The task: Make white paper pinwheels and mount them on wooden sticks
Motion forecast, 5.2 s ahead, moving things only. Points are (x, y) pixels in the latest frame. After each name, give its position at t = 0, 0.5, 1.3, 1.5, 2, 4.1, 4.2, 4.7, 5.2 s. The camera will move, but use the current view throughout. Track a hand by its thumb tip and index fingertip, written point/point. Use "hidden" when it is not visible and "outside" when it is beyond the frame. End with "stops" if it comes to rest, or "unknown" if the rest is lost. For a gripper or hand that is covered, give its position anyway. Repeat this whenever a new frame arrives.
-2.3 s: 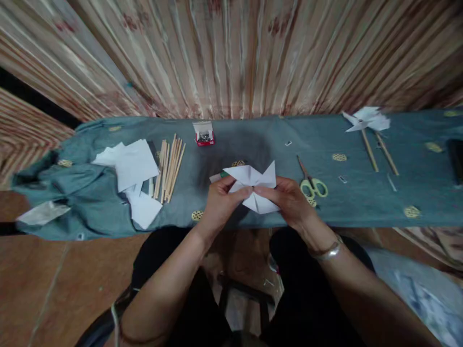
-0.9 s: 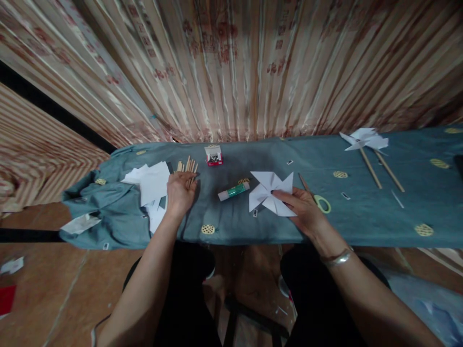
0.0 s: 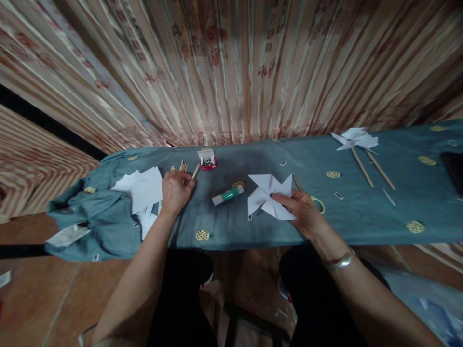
white paper pinwheel: (270, 196) (284, 216) (265, 262) (267, 258) (268, 252) (267, 246) stops
wooden stick: (190, 183) (247, 250) (253, 257) (254, 257) (257, 255) stops
left hand: (191, 179)/(191, 180) (258, 224)/(255, 226) (261, 243)/(262, 246) (262, 245)/(262, 249) (264, 244)/(259, 261) (264, 249)/(264, 256) stops
right hand: (270, 197)/(269, 193) (285, 217)/(284, 213) (274, 262)/(271, 263) (277, 259)/(271, 253) (278, 252)/(273, 248) (280, 249)/(271, 242) stops

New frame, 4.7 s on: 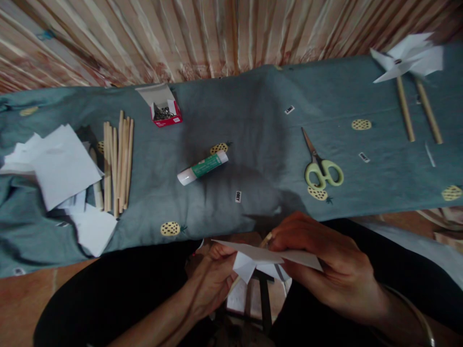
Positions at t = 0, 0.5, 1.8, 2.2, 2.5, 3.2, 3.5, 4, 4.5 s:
white paper pinwheel: (260, 256) (261, 256) (251, 227) (249, 222) (251, 221) stops
wooden stick: (249, 265) (249, 265) (240, 292) (250, 283) (250, 281) stops
left hand: (257, 256)/(256, 257) (257, 257)/(255, 256) (258, 253)/(250, 248) (255, 239)/(251, 245) (257, 237)/(251, 242) (257, 235)/(252, 238) stops
right hand: (282, 256)/(271, 255) (279, 252)/(272, 253) (249, 235)/(252, 223) (250, 223)/(255, 220) (254, 217)/(257, 214) (253, 214)/(259, 207) (254, 215)/(261, 207) (254, 212)/(261, 207) (255, 216)/(262, 211)

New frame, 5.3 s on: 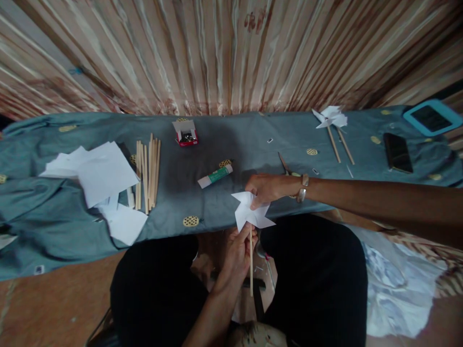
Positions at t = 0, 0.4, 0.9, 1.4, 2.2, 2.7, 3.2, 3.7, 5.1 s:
white paper pinwheel: (251, 210) (251, 210) (256, 209) (264, 182) (256, 144) (252, 141) (243, 135) (249, 129) (260, 128)
wooden stick: (251, 254) (252, 254) (258, 255) (264, 235) (249, 186) (250, 183) (247, 178) (249, 172) (252, 172)
left hand: (256, 222)/(251, 224) (255, 221)/(251, 225) (265, 243)/(258, 235) (272, 219)/(264, 215) (257, 173)/(253, 174) (255, 174)/(252, 171) (250, 170)/(244, 167) (256, 173)/(250, 170) (259, 174)/(252, 172)
right hand: (254, 209)/(257, 205) (254, 209)/(257, 204) (253, 210)/(261, 203) (291, 129)/(273, 141) (281, 154)/(273, 160) (268, 161)/(262, 167) (251, 180)/(250, 185) (243, 191)/(249, 198) (282, 152)/(273, 156)

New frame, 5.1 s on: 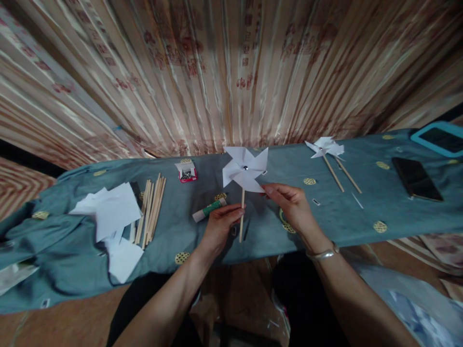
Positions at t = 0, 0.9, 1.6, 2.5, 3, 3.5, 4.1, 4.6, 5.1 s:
white paper pinwheel: (245, 168) (260, 176) (252, 171) stops
wooden stick: (242, 207) (250, 212) (246, 208) stops
left hand: (247, 210)/(243, 207) (255, 217)/(251, 213) (251, 213)/(247, 208) stops
right hand: (266, 190)/(261, 192) (277, 178)/(272, 179) (263, 189)/(261, 194) (271, 186)/(271, 188) (255, 195)/(255, 197) (271, 183)/(266, 192) (278, 177)/(276, 169) (276, 179)/(276, 173) (273, 183)/(271, 182)

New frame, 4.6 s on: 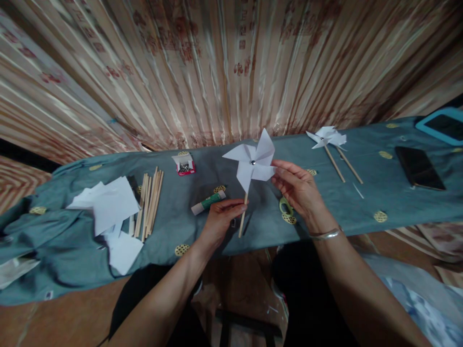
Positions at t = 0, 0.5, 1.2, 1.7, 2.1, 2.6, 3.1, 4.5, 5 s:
white paper pinwheel: (252, 162) (251, 161) (247, 159) (250, 161) (253, 162) (249, 160) (249, 161) (234, 152) (219, 145)
wooden stick: (245, 201) (244, 200) (241, 198) (244, 200) (247, 202) (243, 200) (243, 200) (233, 195) (221, 193)
left hand: (249, 206)/(247, 202) (248, 205)/(246, 201) (246, 203)/(244, 198) (249, 206)/(247, 202) (250, 207)/(248, 202) (248, 205)/(245, 200) (248, 205)/(245, 201) (242, 198)/(238, 194) (233, 193)/(231, 189)
right hand: (275, 170)/(275, 164) (273, 173)/(270, 173) (249, 191)/(247, 192) (286, 165)/(279, 165) (279, 172)/(279, 169) (265, 181)/(263, 181) (251, 192)/(248, 194) (254, 193)/(252, 199) (228, 215)/(230, 217)

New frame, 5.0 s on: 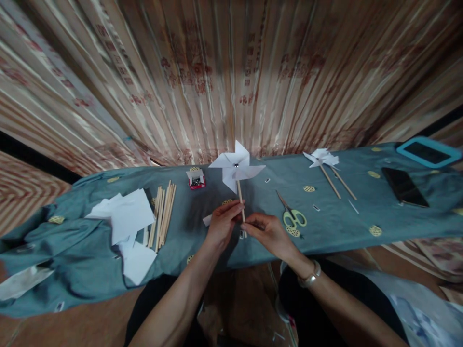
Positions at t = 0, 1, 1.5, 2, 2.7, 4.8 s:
white paper pinwheel: (237, 165) (311, 156) (309, 159) (308, 160) (304, 163) (304, 163)
wooden stick: (241, 203) (323, 179) (322, 179) (321, 180) stops
left hand: (246, 205)/(243, 201) (251, 209)/(247, 206) (252, 210)/(249, 207) (252, 211)/(249, 207) (251, 216)/(248, 216) (271, 267)/(269, 272)
right hand: (241, 226)/(241, 227) (326, 191)/(331, 198) (326, 189)/(330, 196) (325, 186)/(331, 193) (280, 215)/(277, 218) (130, 226)/(137, 230)

